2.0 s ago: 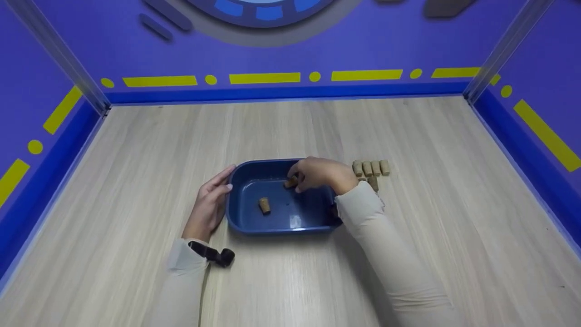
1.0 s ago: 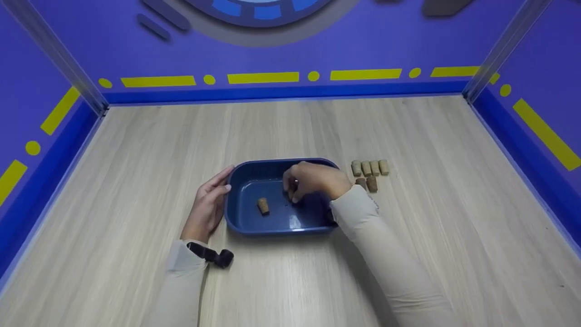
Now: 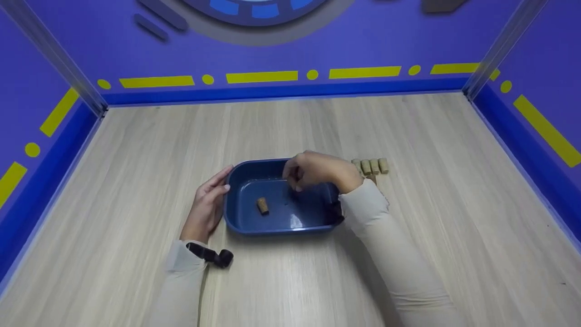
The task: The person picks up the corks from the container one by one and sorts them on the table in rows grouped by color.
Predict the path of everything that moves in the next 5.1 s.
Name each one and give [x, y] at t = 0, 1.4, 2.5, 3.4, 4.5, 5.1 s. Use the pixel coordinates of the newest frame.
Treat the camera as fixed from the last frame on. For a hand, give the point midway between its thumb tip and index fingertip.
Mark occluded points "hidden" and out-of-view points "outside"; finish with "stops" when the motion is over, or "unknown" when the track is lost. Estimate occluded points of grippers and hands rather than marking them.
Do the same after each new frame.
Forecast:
brown cork: [293, 183] [335, 164] [374, 176] [380, 181] stops
right hand: [296, 188] [339, 168] [380, 178] [386, 184] [382, 178] [359, 168]

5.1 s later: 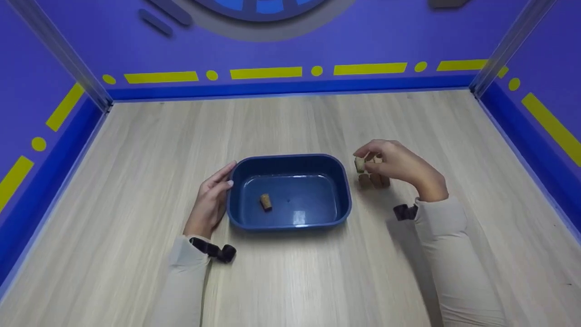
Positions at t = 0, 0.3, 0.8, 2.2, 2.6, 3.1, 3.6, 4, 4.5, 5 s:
brown cork: [266, 202] [266, 202] [266, 202] [265, 201] [266, 201] [267, 199] [276, 191] [293, 177] [313, 167] [333, 164]
right hand: [363, 165] [346, 163] [314, 168] [268, 202] [266, 206] [271, 207] [281, 199] [296, 183] [317, 173] [336, 168]

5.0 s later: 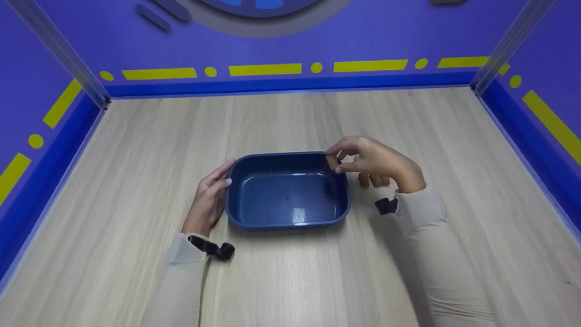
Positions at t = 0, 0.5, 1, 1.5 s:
brown cork: [332, 162] [353, 165] [371, 168] [386, 171]
right hand: [336, 166] [357, 169] [374, 173] [389, 173]

